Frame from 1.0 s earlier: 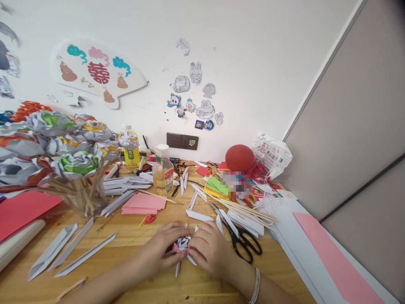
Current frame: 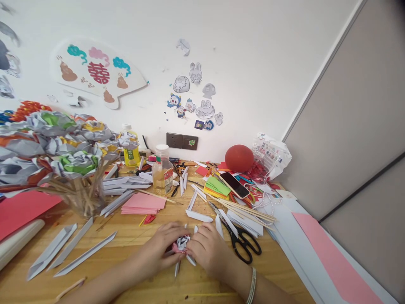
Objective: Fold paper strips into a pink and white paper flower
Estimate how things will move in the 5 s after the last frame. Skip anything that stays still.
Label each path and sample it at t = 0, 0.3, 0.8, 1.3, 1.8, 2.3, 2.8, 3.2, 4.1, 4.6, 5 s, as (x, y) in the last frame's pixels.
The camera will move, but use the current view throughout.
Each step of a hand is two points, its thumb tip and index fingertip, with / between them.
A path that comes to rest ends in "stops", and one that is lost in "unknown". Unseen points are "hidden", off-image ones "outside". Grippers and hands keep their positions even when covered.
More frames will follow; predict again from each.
pink and white paper flower: (182, 245) (182, 245) (182, 244) (183, 244) (183, 244) (183, 240) (184, 236) (185, 237) (183, 243) stops
left hand: (183, 252)/(194, 235) (183, 254)/(194, 235) (183, 253)/(194, 235) (185, 252)/(195, 235) (185, 253)/(195, 235) (184, 250)/(189, 221) (183, 248)/(188, 224) (184, 247)/(189, 228) (183, 253)/(191, 230) stops
right hand: (188, 248)/(190, 252) (186, 250)/(189, 251) (188, 249)/(188, 251) (186, 250)/(189, 251) (187, 248)/(191, 250) (192, 244)/(193, 240) (188, 244)/(191, 240) (187, 245)/(190, 243) (187, 250)/(189, 251) stops

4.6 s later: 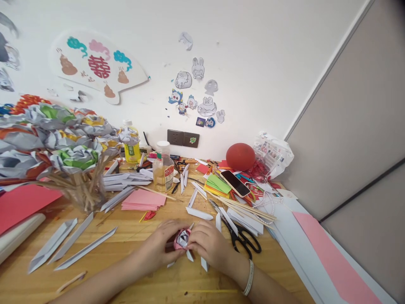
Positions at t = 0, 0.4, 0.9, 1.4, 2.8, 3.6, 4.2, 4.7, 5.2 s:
pink and white paper flower: (183, 239) (183, 239) (183, 239) (183, 240) (182, 241) (183, 243) (184, 244) (184, 245) (183, 249)
left hand: (185, 248)/(192, 228) (183, 249)/(191, 227) (183, 250)/(191, 229) (183, 249)/(191, 230) (179, 248)/(192, 230) (187, 248)/(195, 235) (186, 249)/(194, 235) (189, 249)/(197, 237) (184, 257)/(196, 238)
right hand: (187, 246)/(188, 248) (188, 245)/(189, 251) (186, 248)/(188, 248) (185, 249)/(189, 248) (188, 251)/(190, 256) (188, 240)/(194, 243) (193, 240)/(193, 245) (189, 243)/(192, 239) (188, 253)/(189, 251)

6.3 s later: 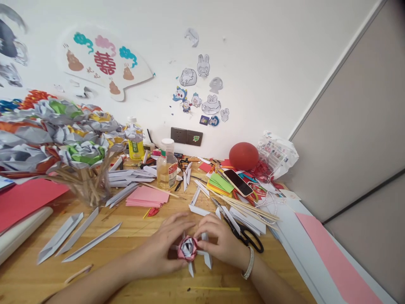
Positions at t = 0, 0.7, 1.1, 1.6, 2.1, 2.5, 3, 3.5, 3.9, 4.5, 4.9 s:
pink and white paper flower: (188, 248) (186, 233) (197, 236) (191, 251) (190, 255) (192, 256) (191, 254) (193, 252) (194, 257) (190, 270) (190, 269)
left hand: (187, 261)/(199, 228) (184, 240)/(189, 224) (180, 226)/(186, 216) (194, 235)/(199, 229) (191, 239)/(191, 241) (190, 242)/(188, 251) (188, 244)/(190, 254) (186, 257)/(199, 263) (188, 260)/(196, 268) (191, 250)/(184, 249) (190, 248)/(183, 250)
right hand: (196, 244)/(194, 241) (199, 223)/(198, 222) (204, 220)/(201, 217) (196, 231)/(193, 226) (193, 236)/(195, 238) (193, 246)/(194, 247) (191, 247)/(194, 249) (193, 254)/(192, 253) (195, 257)/(195, 259) (190, 252)/(194, 247) (193, 251)/(194, 250)

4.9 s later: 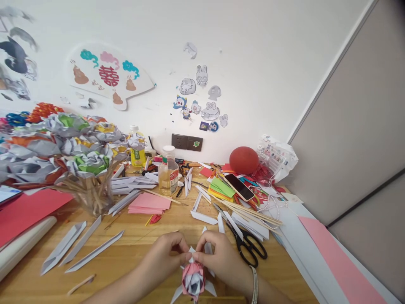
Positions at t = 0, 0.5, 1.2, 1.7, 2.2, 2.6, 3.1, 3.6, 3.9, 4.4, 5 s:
pink and white paper flower: (194, 277) (192, 269) (193, 268) (192, 271) (190, 271) (189, 268) (187, 263) (188, 266) (190, 246) (198, 239) (192, 249)
left hand: (193, 255)/(186, 257) (188, 253)/(188, 259) (194, 245)/(192, 245) (197, 245)/(188, 248) (192, 246)/(187, 250) (192, 244)/(187, 248) (189, 237)/(184, 244) (192, 236)/(186, 244) (184, 226)/(181, 233) (188, 230)/(187, 239) (187, 235)/(190, 231)
right hand: (196, 258)/(197, 257) (196, 254)/(197, 255) (193, 252)/(191, 251) (189, 255)/(186, 260) (192, 257)/(183, 263) (196, 257)/(183, 264) (197, 254)/(181, 258) (199, 259)/(181, 260) (210, 220)/(201, 224) (207, 223)/(204, 222) (202, 236)/(198, 231)

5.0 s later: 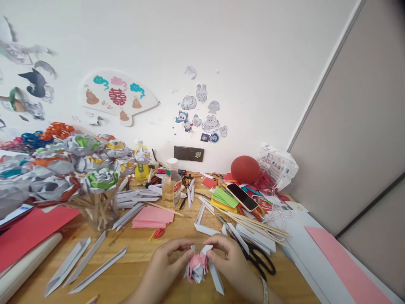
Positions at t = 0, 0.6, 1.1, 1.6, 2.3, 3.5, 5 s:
pink and white paper flower: (197, 265) (197, 275) (199, 280) (198, 283) (201, 297) (198, 297) (191, 284)
left hand: (192, 250)/(194, 246) (198, 259)/(197, 263) (201, 264)/(198, 266) (201, 266)/(198, 268) (203, 278)/(195, 276) (193, 277)/(190, 287) (195, 255)/(190, 269)
right hand: (208, 251)/(203, 245) (202, 262)/(200, 261) (201, 264)/(203, 268) (202, 265)/(203, 268) (198, 278)/(207, 272) (202, 276)/(206, 279) (197, 275)/(189, 278)

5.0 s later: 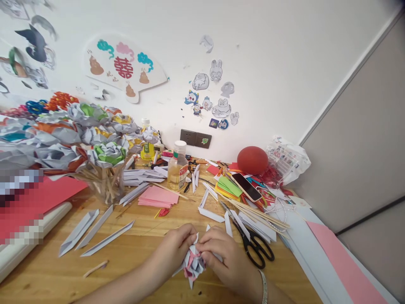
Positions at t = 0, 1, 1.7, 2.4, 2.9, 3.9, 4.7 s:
pink and white paper flower: (194, 261) (192, 264) (199, 254) (199, 263) (199, 272) (196, 269) (195, 260)
left hand: (199, 235)/(193, 247) (198, 233)/(192, 245) (205, 236)/(208, 233) (206, 244)/(197, 253) (202, 252)/(190, 255) (205, 241)/(195, 248) (197, 232)/(192, 245)
right hand: (202, 254)/(193, 255) (201, 264)/(190, 257) (205, 237)/(205, 235) (203, 244)/(207, 246) (202, 253)/(203, 248) (200, 251)/(195, 257) (203, 239)/(200, 242)

